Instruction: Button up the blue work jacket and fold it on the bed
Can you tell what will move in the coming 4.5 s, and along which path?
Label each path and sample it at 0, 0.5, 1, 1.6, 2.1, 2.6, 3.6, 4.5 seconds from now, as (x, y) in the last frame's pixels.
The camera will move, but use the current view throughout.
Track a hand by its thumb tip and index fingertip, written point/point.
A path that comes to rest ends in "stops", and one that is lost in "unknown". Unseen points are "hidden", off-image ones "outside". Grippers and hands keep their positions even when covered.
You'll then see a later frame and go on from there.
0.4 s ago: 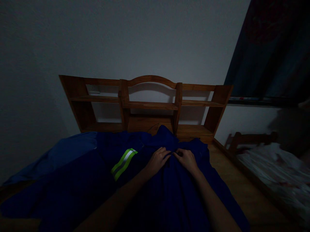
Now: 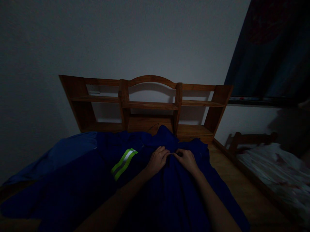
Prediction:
dark blue work jacket with reflective stripes: (157, 179) (157, 179) (155, 177) (155, 174) (154, 168) (156, 173) stops
left hand: (169, 154)/(171, 155) (168, 152)/(170, 153) (161, 147)/(163, 148) (160, 151)/(167, 146) (175, 161)/(172, 157) (166, 155)/(167, 152) (168, 160)/(177, 146) (166, 163)/(177, 147)
right hand: (174, 153)/(176, 156) (174, 153)/(175, 156) (182, 152)/(185, 146) (188, 152)/(188, 146) (187, 142)/(185, 139) (193, 141)/(190, 137) (194, 146)/(190, 137) (185, 158)/(181, 146)

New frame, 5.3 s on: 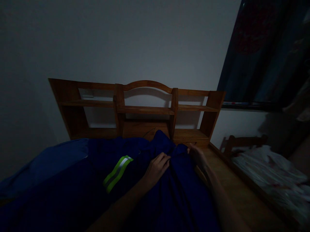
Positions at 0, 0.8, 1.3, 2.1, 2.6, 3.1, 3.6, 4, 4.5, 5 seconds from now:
left hand: (169, 162)/(173, 158) (171, 167)/(174, 165) (173, 173)/(175, 171) (175, 176)/(181, 174) (175, 179)/(182, 178) (169, 170)/(176, 172) (169, 174)/(176, 172) (168, 170)/(172, 170) (170, 170)/(171, 170) (171, 170)/(170, 170)
right hand: (190, 145)/(189, 153) (187, 147)/(185, 148) stops

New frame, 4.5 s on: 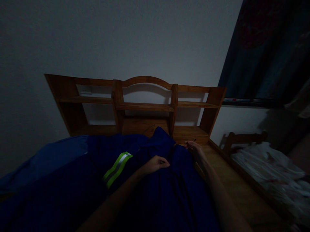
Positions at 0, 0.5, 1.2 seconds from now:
left hand: (169, 166)/(170, 166) (170, 166)/(169, 166) (166, 170)/(160, 149)

